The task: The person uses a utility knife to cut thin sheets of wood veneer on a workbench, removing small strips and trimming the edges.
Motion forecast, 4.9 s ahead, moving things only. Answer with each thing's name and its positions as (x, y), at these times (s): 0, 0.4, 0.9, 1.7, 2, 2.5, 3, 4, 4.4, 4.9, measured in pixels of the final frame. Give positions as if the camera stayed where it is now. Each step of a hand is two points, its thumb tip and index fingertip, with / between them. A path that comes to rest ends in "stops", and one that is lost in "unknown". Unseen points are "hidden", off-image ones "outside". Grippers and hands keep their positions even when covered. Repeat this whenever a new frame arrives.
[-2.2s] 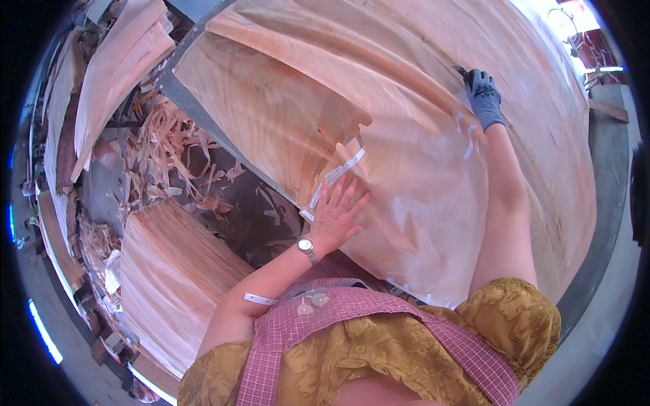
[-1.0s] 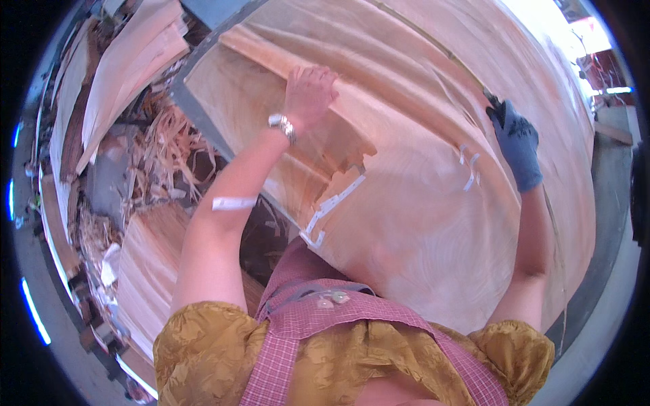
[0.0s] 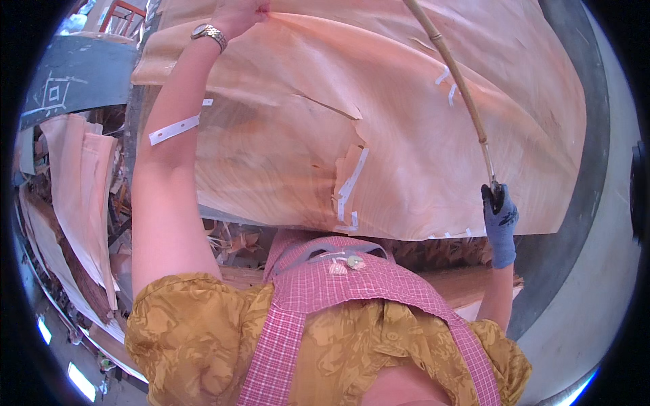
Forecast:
utility knife: (496, 191) (472, 186) (466, 155) (480, 155) (483, 152) (477, 144) (366, 215) (373, 258) (434, 214) (399, 149)
long bamboo stick: (485, 152) (459, 161) (451, 136) (464, 136) (466, 129) stops
large taped veneer sheet: (381, 137) (394, 152) stops
white tape strip: (175, 129) (175, 129) (175, 129) (175, 129) (175, 129) (175, 129) (175, 129) (332, 261) (404, 206) (365, 130)
left hand: (263, 15)/(261, 11) (336, 153)/(342, 127) (384, 207)/(392, 173) (386, 198)/(394, 168) (387, 200)/(395, 170) (385, 189)/(389, 164) (371, 151)/(375, 142) (376, 161)/(374, 145) (374, 169)/(375, 156) (373, 172)/(364, 148)
right hand: (484, 189)/(492, 194) (466, 186)/(476, 188) (456, 169)/(469, 160) (466, 165)/(480, 156) (469, 159)/(481, 153) (475, 147)/(487, 140) (362, 220)/(355, 214) (380, 281)/(371, 273) (422, 234)/(416, 231) (391, 163)/(386, 160)

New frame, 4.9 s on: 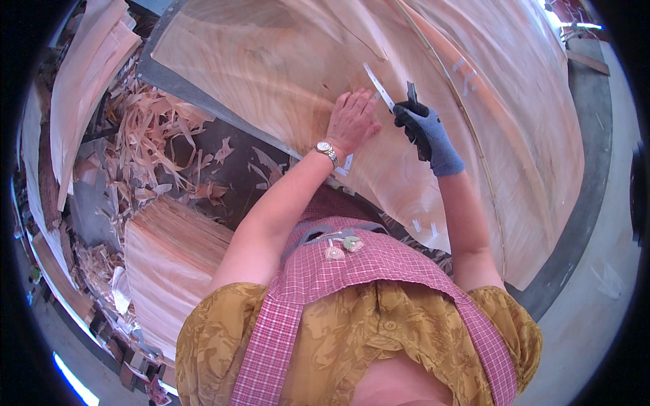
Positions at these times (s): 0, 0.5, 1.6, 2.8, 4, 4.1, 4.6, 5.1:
utility knife: (412, 99) (407, 97) (419, 69) (393, 75) (374, 142) (375, 151) (353, 108) (372, 73)
white tape strip: (381, 89) (385, 91) (392, 47) (383, 76) (352, 147) (353, 156) (342, 101) (353, 86)
left hand: (377, 127)/(377, 95) (375, 123)/(374, 86) (369, 82)/(378, 44) (372, 88)/(379, 69) (345, 157)/(348, 128) (346, 156)/(349, 128) (348, 131)/(349, 113) (352, 131)/(355, 110)
right hand: (401, 108)/(396, 109) (403, 106)/(409, 107) (404, 76)/(398, 77) (388, 83)/(391, 84) (363, 153)/(366, 157) (365, 156)/(365, 157) (363, 119)/(365, 113) (362, 87)/(373, 77)

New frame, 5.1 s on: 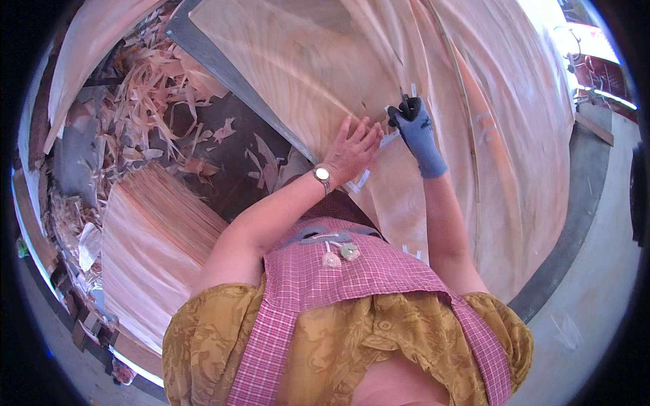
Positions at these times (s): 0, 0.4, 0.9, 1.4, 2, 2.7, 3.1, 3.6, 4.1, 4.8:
utility knife: (405, 101) (407, 110) (466, 149) (476, 161) (455, 230) (430, 229) (462, 193) (479, 129) (396, 104) (160, 57)
long bamboo stick: (472, 137) (472, 137) (466, 134) (489, 154) (474, 221) (437, 220) (468, 180) (479, 114) (432, 45) (432, 45)
large taped veneer sheet: (421, 140) (421, 140) (412, 148) (412, 154) (417, 155) (407, 146) outside stops
left hand: (371, 151)/(380, 132) (373, 150)/(380, 130) (265, 89)/(264, 99) (284, 65)/(274, 74) (286, 55)/(281, 60) (271, 90)/(263, 90) (325, 161)/(337, 132) (298, 175)/(296, 151) (220, 221)/(218, 218) (137, 140)/(139, 145)
right hand: (393, 112)/(404, 104) (394, 118)/(411, 113) (468, 154)/(472, 154) (482, 166)/(490, 161) (457, 232)/(465, 229) (435, 233)/(443, 226) (471, 200)/(474, 189) (489, 138)/(488, 128) (398, 113)/(403, 101) (156, 64)/(160, 58)

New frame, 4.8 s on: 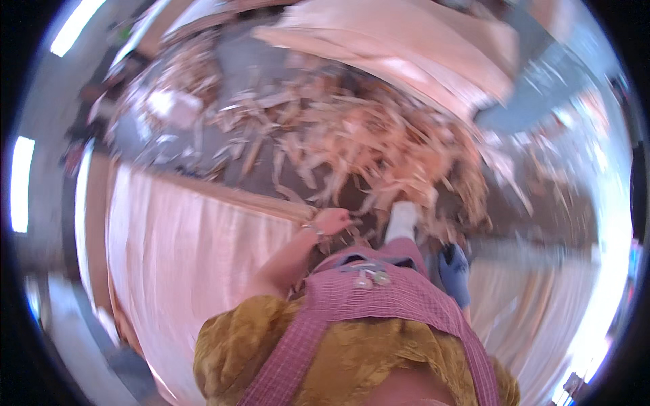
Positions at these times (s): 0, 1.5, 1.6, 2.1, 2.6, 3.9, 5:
utility knife: (448, 252) (423, 65) (427, 65) (450, 63) (555, 146) hidden outside
pale veneer sheet: (396, 41) (407, 28) (412, 26) (427, 23) (507, 67) outside outside
left hand: (351, 223)/(345, 222) (374, 44)/(375, 47) (373, 40)/(374, 43) (342, 18)/(349, 27) outside (575, 361)/(574, 365) (427, 374)/(422, 371)
right hand: (442, 252)/(446, 247) (418, 61)/(424, 67) (420, 58)/(422, 67) (444, 53)/(443, 56) (557, 128)/(550, 131) unknown

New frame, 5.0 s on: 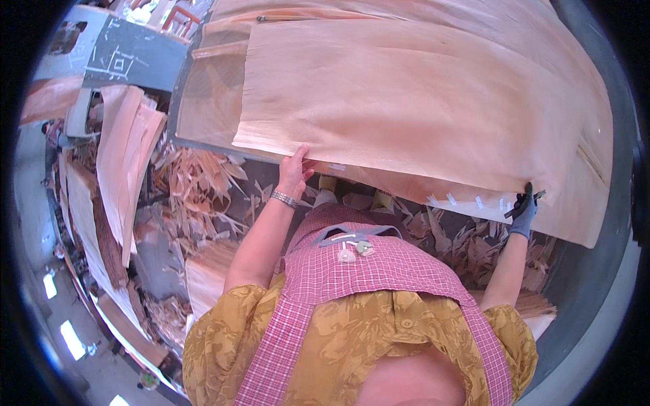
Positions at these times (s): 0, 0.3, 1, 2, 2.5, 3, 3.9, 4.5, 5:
utility knife: (524, 204) (519, 208) (510, 221) (267, 81) (283, 99) (306, 139) (264, 70) (293, 65) (361, 72)
pale veneer sheet: (406, 107) (411, 120) (395, 116) (324, 102) stops
left hand: (303, 144)/(305, 150) (295, 157)/(295, 167) (282, 156)/(281, 163) (261, 93)/(249, 79) (257, 88)/(254, 74) (275, 114)/(273, 96) (276, 105)/(272, 97) (281, 85)/(270, 60) (338, 86)/(333, 61)
right hand: (527, 185)/(527, 189) (519, 189)/(518, 195) (512, 211)/(507, 214) (272, 88)/(277, 79) (286, 107)/(289, 95) (314, 150)/(311, 133) (272, 71)/(275, 66) (303, 66)/(301, 61) (370, 78)/(374, 72)

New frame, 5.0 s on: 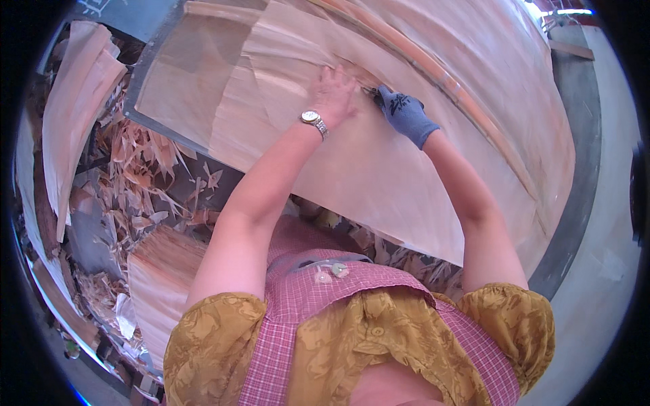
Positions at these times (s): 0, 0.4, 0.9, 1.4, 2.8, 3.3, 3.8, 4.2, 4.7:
utility knife: (374, 93) (393, 136) (386, 223) (389, 247) (509, 153) (363, 123) (379, 110) (330, 132) (333, 120)
pale veneer sheet: (391, 152) (391, 152) (391, 152) (391, 152) (532, 80) (494, 150) stops
curved veneer piece: hidden hidden (318, 143) (318, 143) (318, 143) (318, 140) (298, 149) (188, 210) (182, 198)
small tapered veneer offcut: (239, 122) (239, 122) (239, 122) (239, 122) (239, 122) (239, 122) (237, 87) (178, 145) (181, 167)
left hand: (346, 102)/(351, 73) (372, 128)/(378, 105) (379, 145)/(386, 121) (377, 146)/(382, 124) (381, 149)/(386, 122) (280, 120)/(261, 113) (232, 152)/(233, 150) (112, 245)/(116, 232) (121, 240)/(126, 230)
right hand: (382, 104)/(387, 98) (398, 146)/(401, 139) (386, 232)/(393, 225) (388, 249)/(399, 233) (508, 138)/(518, 130) (365, 123)/(376, 106) (372, 116)/(381, 100) (328, 152)/(347, 116) (323, 138)/(350, 100)

